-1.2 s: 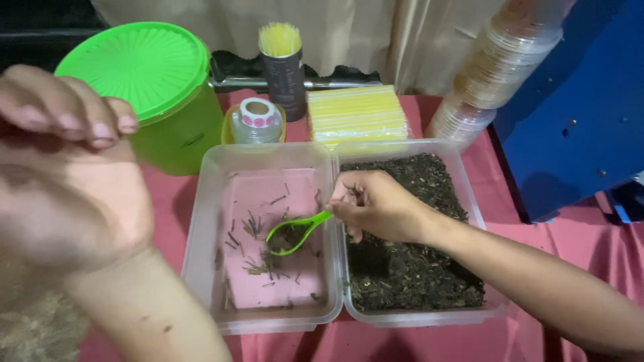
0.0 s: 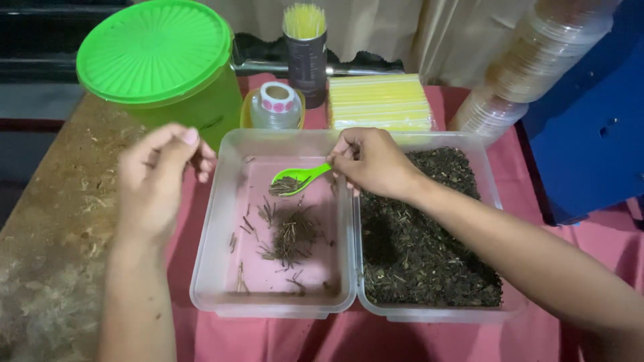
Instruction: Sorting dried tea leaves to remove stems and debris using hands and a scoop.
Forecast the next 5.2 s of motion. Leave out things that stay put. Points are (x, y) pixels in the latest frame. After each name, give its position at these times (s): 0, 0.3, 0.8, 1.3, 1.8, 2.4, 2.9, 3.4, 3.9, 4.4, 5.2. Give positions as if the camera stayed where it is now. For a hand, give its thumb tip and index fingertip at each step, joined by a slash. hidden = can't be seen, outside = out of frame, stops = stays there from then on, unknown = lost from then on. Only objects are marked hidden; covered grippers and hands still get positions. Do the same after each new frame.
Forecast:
green plastic scoop: (297, 179) (297, 165) (288, 158) (288, 210) (268, 249) (283, 247) (316, 235) (317, 235) (301, 236) (288, 193) (280, 225)
left hand: (193, 138)/(209, 155) (168, 154)/(192, 160) (183, 167)/(202, 175) (185, 167)/(203, 174) (189, 167)/(207, 177) (191, 169)/(208, 177) (192, 170)/(209, 179) (194, 172)/(209, 179) (219, 176)/(226, 183) (245, 191)/(245, 193) (243, 192)/(242, 198)
right hand: (328, 159)/(330, 168) (329, 150)/(331, 155) (316, 143)/(320, 148) (329, 182)/(328, 188) (295, 235)/(301, 238) (320, 226)/(322, 232) (348, 217)/(345, 223) (349, 214)/(349, 219) (337, 212)/(343, 216) (302, 180)/(309, 183) (300, 224)/(308, 223)

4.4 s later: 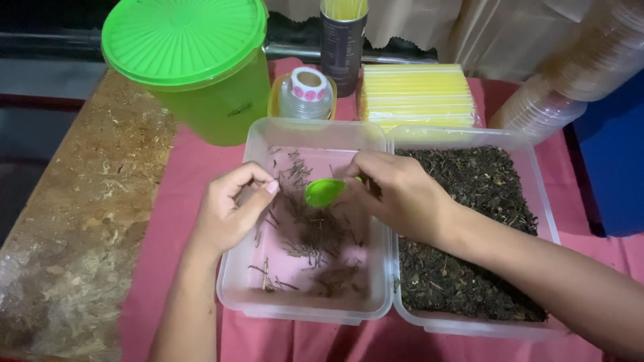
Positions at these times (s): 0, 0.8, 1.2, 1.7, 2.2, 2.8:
green plastic scoop: (326, 192) (317, 227) (312, 232) (320, 227) (341, 208) (335, 179)
right hand: (343, 179)/(349, 183) (340, 228)/(347, 226) (335, 241)/(346, 243) (352, 229)/(353, 232) (370, 210)/(372, 211) (363, 191)/(368, 188)

